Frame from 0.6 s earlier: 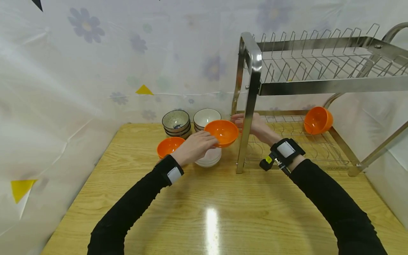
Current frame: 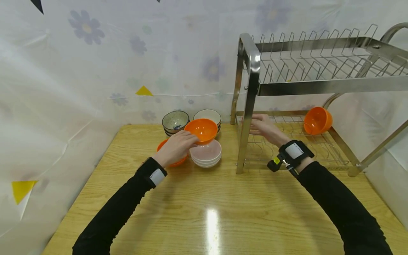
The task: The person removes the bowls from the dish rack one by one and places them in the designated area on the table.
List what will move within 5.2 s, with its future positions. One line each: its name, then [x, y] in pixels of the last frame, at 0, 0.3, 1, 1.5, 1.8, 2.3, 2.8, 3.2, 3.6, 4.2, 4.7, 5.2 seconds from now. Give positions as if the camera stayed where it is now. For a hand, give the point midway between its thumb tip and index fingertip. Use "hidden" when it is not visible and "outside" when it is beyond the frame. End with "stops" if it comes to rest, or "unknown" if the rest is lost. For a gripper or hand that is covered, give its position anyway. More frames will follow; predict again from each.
orange bowl: [201, 132] [192, 131] [178, 137] [174, 141] [173, 144] stops
orange bowl: [318, 120] [318, 120] [318, 120] [318, 120] [318, 120] [318, 120] [318, 120] [318, 120] [318, 120] [316, 120] [317, 118] [322, 111]
left hand: [200, 145] [192, 145] [177, 152] [174, 156] [174, 157] [174, 159] [173, 160] [174, 160] [176, 159] stops
right hand: [247, 118] [251, 119] [255, 120] [255, 121] [255, 121] [260, 122] [274, 118] [291, 116] [315, 118] [319, 127] [319, 125] [320, 120]

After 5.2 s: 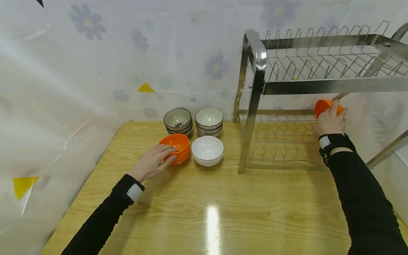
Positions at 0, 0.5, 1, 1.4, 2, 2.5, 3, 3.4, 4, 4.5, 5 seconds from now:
orange bowl: [328, 110] [297, 113] [270, 116] [248, 119] [233, 125] [229, 128] [227, 130] [220, 131] [192, 130] [177, 135] [174, 140]
left hand: [179, 155] [184, 151] [192, 146] [208, 139] [225, 136] [231, 139] [227, 143] [220, 143] [193, 141] [178, 147] [176, 151]
right hand: [325, 120] [306, 119] [280, 117] [258, 122] [241, 126] [238, 129] [236, 127] [241, 121] [255, 121] [263, 126] [269, 131]

